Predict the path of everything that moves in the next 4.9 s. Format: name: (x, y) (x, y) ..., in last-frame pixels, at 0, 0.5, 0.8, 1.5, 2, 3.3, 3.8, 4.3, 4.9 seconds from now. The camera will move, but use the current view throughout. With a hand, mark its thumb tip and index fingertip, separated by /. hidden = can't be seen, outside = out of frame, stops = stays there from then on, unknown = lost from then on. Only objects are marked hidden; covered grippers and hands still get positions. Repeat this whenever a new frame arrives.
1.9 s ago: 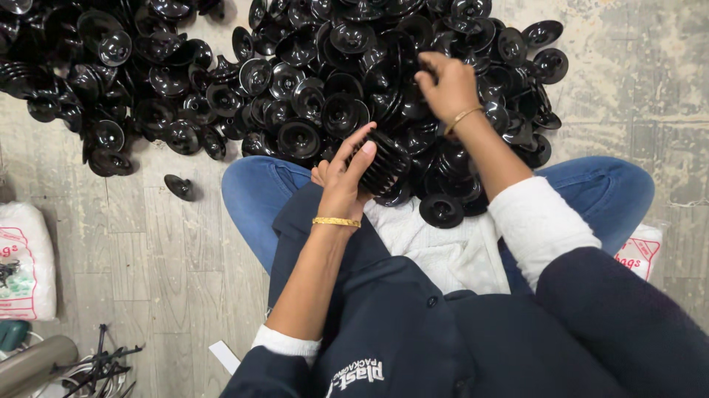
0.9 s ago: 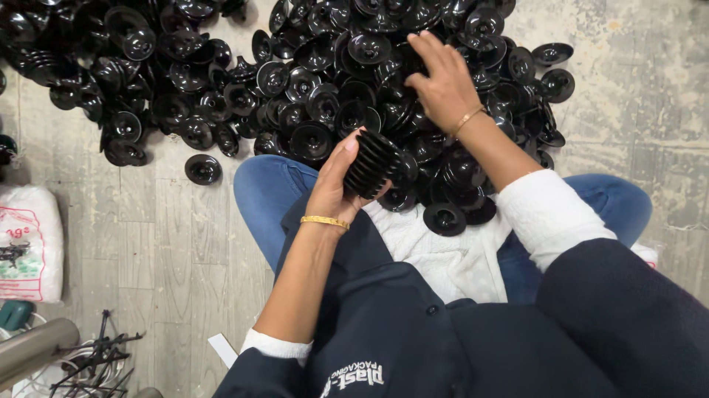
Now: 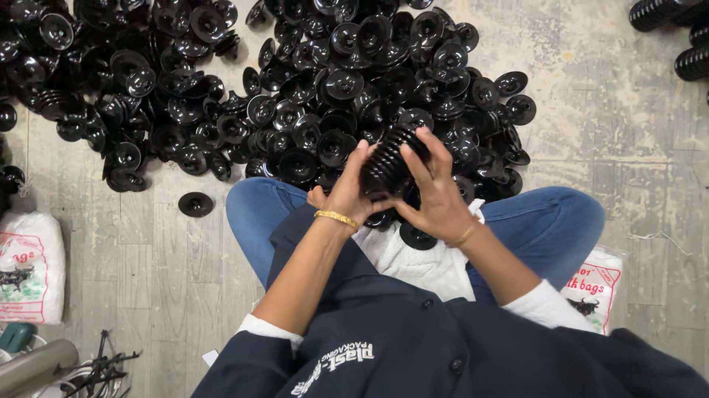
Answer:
stack of black plastic discs: (391, 161) (590, 139) (604, 112) hidden hidden hidden hidden hidden hidden
stack of black plastic discs: hidden hidden hidden (367, 148) (369, 164) (369, 166) (384, 163) (365, 165) (376, 159)
left hand: (365, 144)/(389, 148) (360, 172)/(345, 139) (351, 167)/(342, 143) (379, 167)/(373, 127) (383, 174)/(378, 140) (382, 171)/(374, 144) (384, 160)/(381, 137) (381, 165)/(367, 145) (385, 156)/(373, 134)
right hand: (393, 199)/(405, 145) (564, 145)/(609, 132) (585, 135)/(629, 129) (435, 159)/(430, 141) (434, 157)/(438, 148) (404, 141)/(404, 129) (409, 168)/(402, 154) (403, 143)/(383, 131) (397, 166)/(391, 155)

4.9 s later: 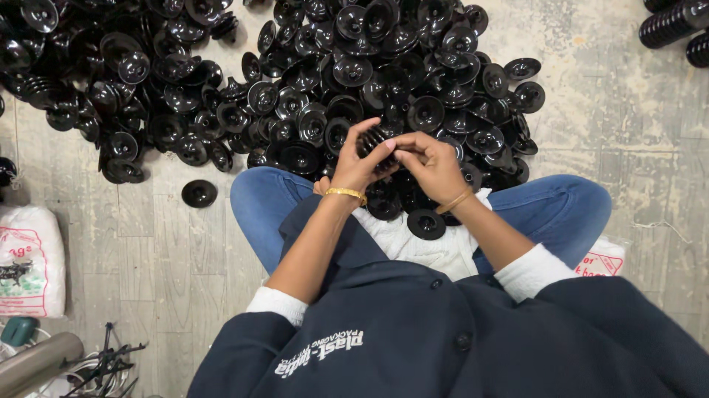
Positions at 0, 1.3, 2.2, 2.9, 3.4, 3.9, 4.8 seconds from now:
stack of black plastic discs: (378, 147) (356, 151) (375, 159) (385, 153) (376, 169) (385, 154) (384, 147)
left hand: (387, 144)/(375, 121) (369, 141)/(363, 126) (371, 143)/(373, 126) (385, 137)/(386, 118) (365, 147)/(374, 133) (375, 137)/(379, 126) (369, 131)/(380, 123)
right hand: (400, 154)/(394, 143) (407, 86)/(402, 67) (417, 127)/(416, 107) (428, 123)/(429, 109) (406, 163)/(392, 152) (414, 128)/(414, 115) (417, 132)/(412, 120)

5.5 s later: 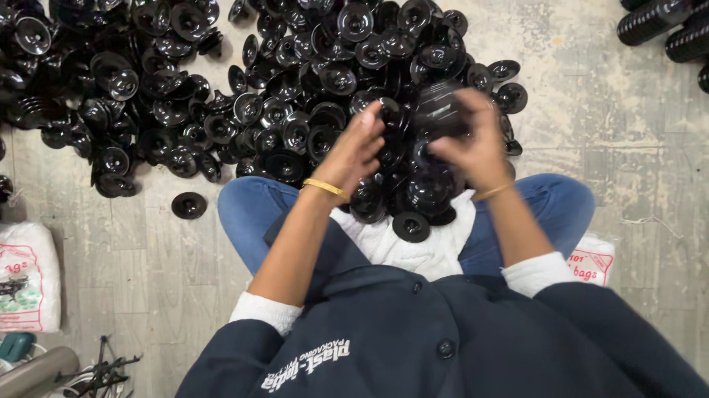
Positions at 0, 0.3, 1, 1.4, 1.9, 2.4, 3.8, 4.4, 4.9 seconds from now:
stack of black plastic discs: (441, 113) (567, 149) hidden hidden hidden hidden hidden hidden hidden
stack of black plastic discs: hidden hidden (335, 131) (334, 135) (341, 144) (369, 137) (309, 140) (355, 134) (340, 137)
left hand: (361, 119)/(371, 107) (326, 141)/(313, 114) (338, 136)/(341, 107) (329, 123)/(330, 109) (333, 124)/(342, 116) (353, 120)/(363, 110) (313, 125)/(303, 115) (372, 128)/(359, 111) (355, 133)/(344, 115)
right hand: (435, 148)/(463, 96) (568, 143)/(574, 138) (477, 125)/(483, 110) (402, 133)/(404, 105) (408, 126)/(414, 107) (381, 143)/(380, 125) (364, 89)/(352, 78) (393, 155)/(374, 129) (390, 130)/(400, 101)

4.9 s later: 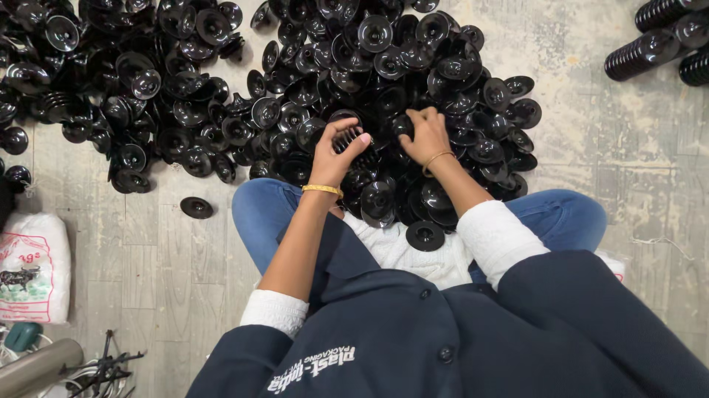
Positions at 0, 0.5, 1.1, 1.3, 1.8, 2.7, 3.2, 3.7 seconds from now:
stack of black plastic discs: (351, 144) (389, 145) (390, 139) (388, 144) (337, 110) (330, 125) (371, 124) (407, 120)
left hand: (366, 141)/(355, 123) (398, 141)/(386, 120) (400, 129)/(391, 116) (389, 126)/(388, 117) (351, 100)/(341, 92) (324, 109)/(326, 100) (363, 102)/(369, 105) (386, 100)/(390, 106)
right hand: (399, 139)/(411, 111) (416, 141)/(414, 128) (418, 137)/(418, 122) (408, 145)/(403, 130) (382, 92)/(397, 93) (387, 114)/(385, 97) (405, 127)/(395, 107) (396, 154)/(411, 101)

